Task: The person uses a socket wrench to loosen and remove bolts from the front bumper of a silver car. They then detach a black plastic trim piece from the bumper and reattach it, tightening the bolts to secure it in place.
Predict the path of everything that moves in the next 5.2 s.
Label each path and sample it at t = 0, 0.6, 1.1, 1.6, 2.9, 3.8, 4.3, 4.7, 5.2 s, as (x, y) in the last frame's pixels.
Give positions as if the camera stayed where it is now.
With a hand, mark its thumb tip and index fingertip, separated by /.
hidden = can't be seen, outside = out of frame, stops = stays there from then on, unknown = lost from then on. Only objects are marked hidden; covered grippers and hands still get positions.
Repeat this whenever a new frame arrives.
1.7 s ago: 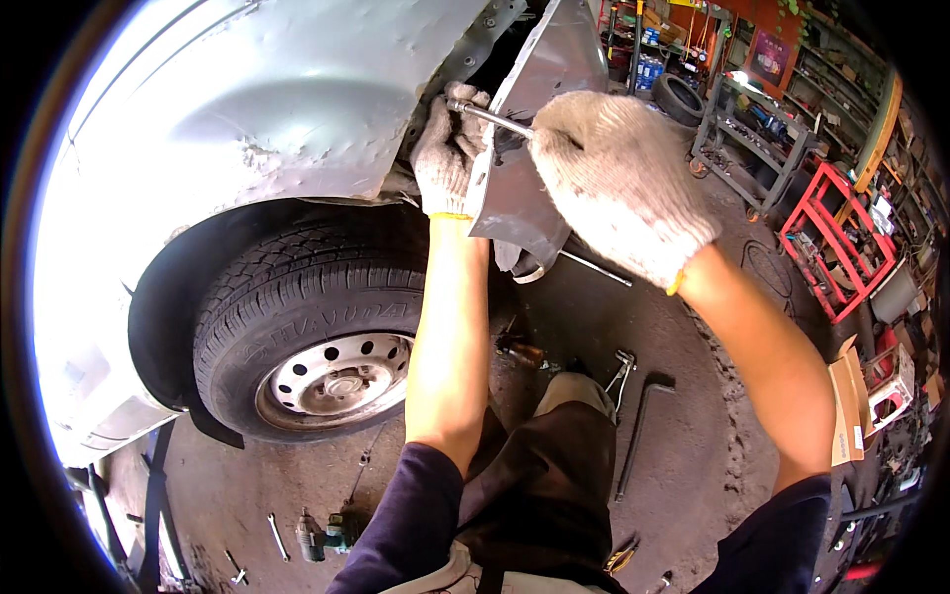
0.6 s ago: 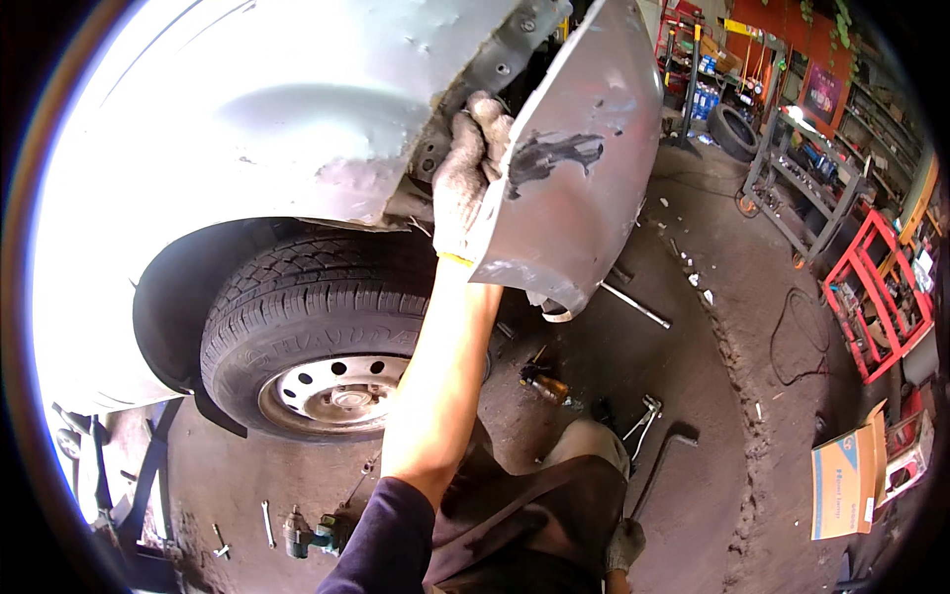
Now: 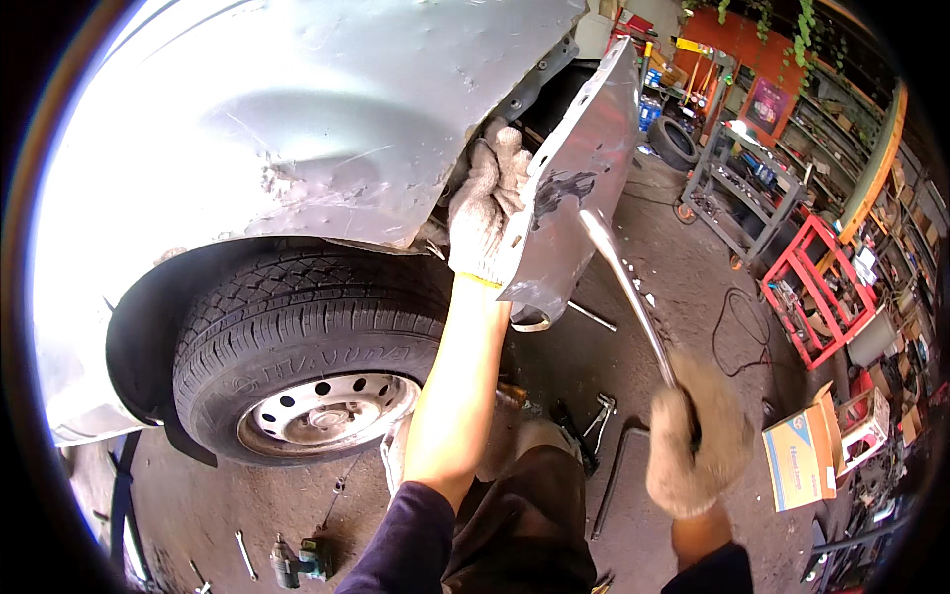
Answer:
chrome socket wrench with extension bar: (650, 334) (535, 208) (539, 192) (553, 180) (539, 179) (520, 211) (519, 202) (519, 212) (513, 200)
left hand: (468, 149)/(493, 125) (480, 148)/(495, 120) (486, 146)/(498, 120) (484, 144)/(498, 118) (475, 145)/(486, 124) (474, 150)/(496, 155) stops
right hand: (665, 395)/(675, 359) (550, 241)/(560, 246) (557, 242)/(564, 221) (585, 222)/(590, 214) (561, 234)/(573, 217) (530, 260)/(531, 232) (533, 244)/(542, 219) (524, 221)/(526, 197) (526, 229)/(530, 211)

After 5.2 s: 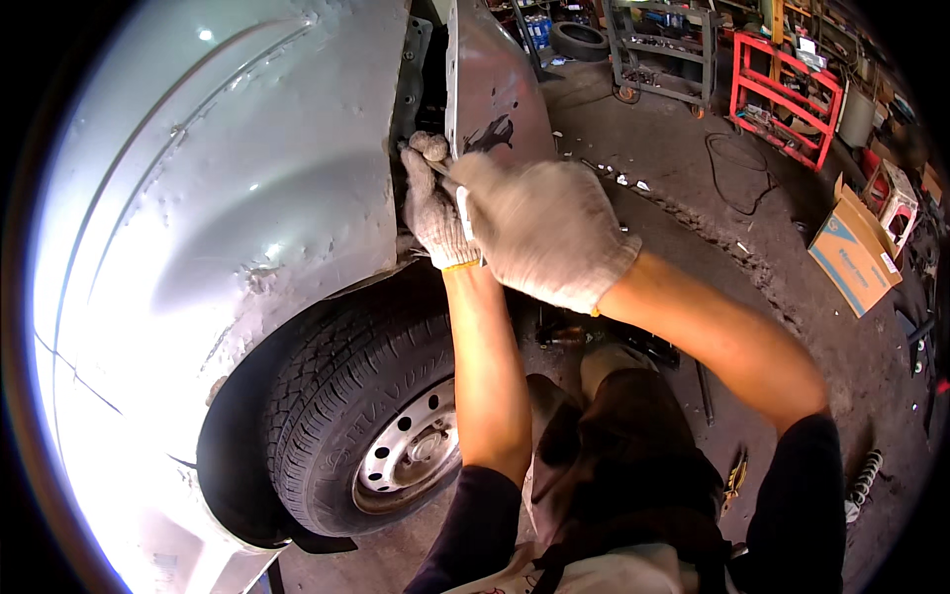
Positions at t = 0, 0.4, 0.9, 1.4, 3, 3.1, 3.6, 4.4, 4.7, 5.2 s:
chrome socket wrench with extension bar: (453, 177) (443, 175) (447, 180) (458, 187) (492, 205) (490, 205) (458, 173) (488, 168) (454, 162) (476, 187)
left hand: (402, 155)/(423, 146) (394, 153)/(416, 141) (391, 163)/(415, 153) (394, 160)/(416, 147) (391, 155)/(416, 138) (389, 159)/(415, 142) (392, 154)/(398, 134) (397, 155)/(406, 137) (397, 151)/(412, 133) (399, 153)/(423, 137)
right hand: (478, 193)/(472, 176) (467, 209)/(454, 191) (448, 204)/(441, 198) (528, 215)/(529, 195) (473, 216)/(495, 210) (457, 221)/(460, 225) (511, 194)/(522, 177) (474, 188)/(491, 216) (514, 181)/(512, 163) (467, 200)/(461, 215)

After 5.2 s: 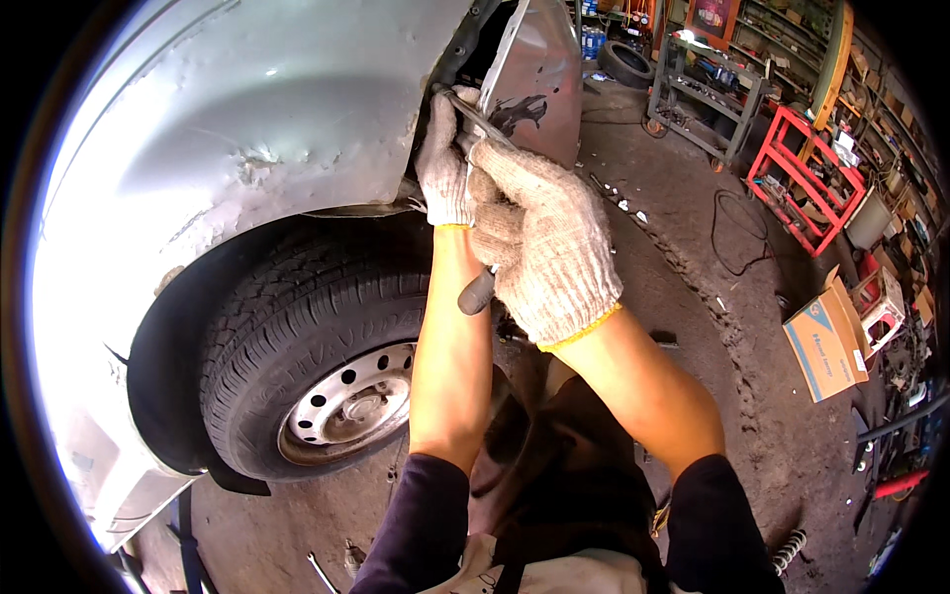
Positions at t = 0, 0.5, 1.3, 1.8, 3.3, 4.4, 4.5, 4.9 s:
chrome socket wrench with extension bar: (505, 148) (463, 108) (475, 105) (547, 129) (490, 128) (556, 148) (527, 136) (495, 119)
left hand: (431, 100)/(459, 92) (430, 101)/(452, 88) (436, 111)/(452, 94) (573, 138)/(548, 83) (568, 145)/(569, 123) (566, 115)/(567, 97) (562, 115)/(555, 101) (602, 126)/(580, 139)
right hand: (491, 158)/(479, 171) (542, 154)/(556, 141) (526, 144)/(540, 133) (509, 148)/(518, 132) (466, 274)/(456, 225) (568, 106)/(563, 86) (553, 77)/(553, 63) (504, 225)/(501, 197)

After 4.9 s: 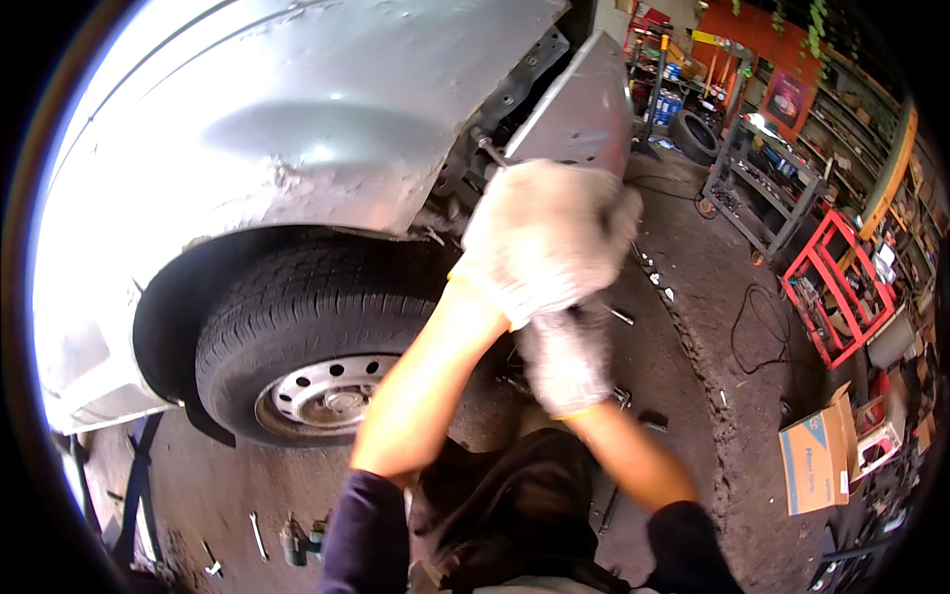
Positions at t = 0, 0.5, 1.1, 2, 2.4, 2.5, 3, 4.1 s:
chrome socket wrench with extension bar: (520, 178) (546, 204) (568, 202) (547, 210) (535, 220) (518, 178) (544, 205) (530, 207)
left hand: (617, 208)/(596, 215) (641, 246)/(634, 231) (608, 203)/(603, 175) (582, 209)/(585, 191) (586, 175)/(586, 193) (625, 186)/(596, 208) (583, 199)/(571, 181) (588, 185)/(551, 168)
right hand: (501, 281)/(512, 252) (560, 285)/(585, 250) (599, 134)/(612, 130) (597, 170)/(603, 155) (565, 257)/(576, 239) (513, 289)/(525, 264) (576, 162)/(596, 157) (576, 173)/(579, 159)

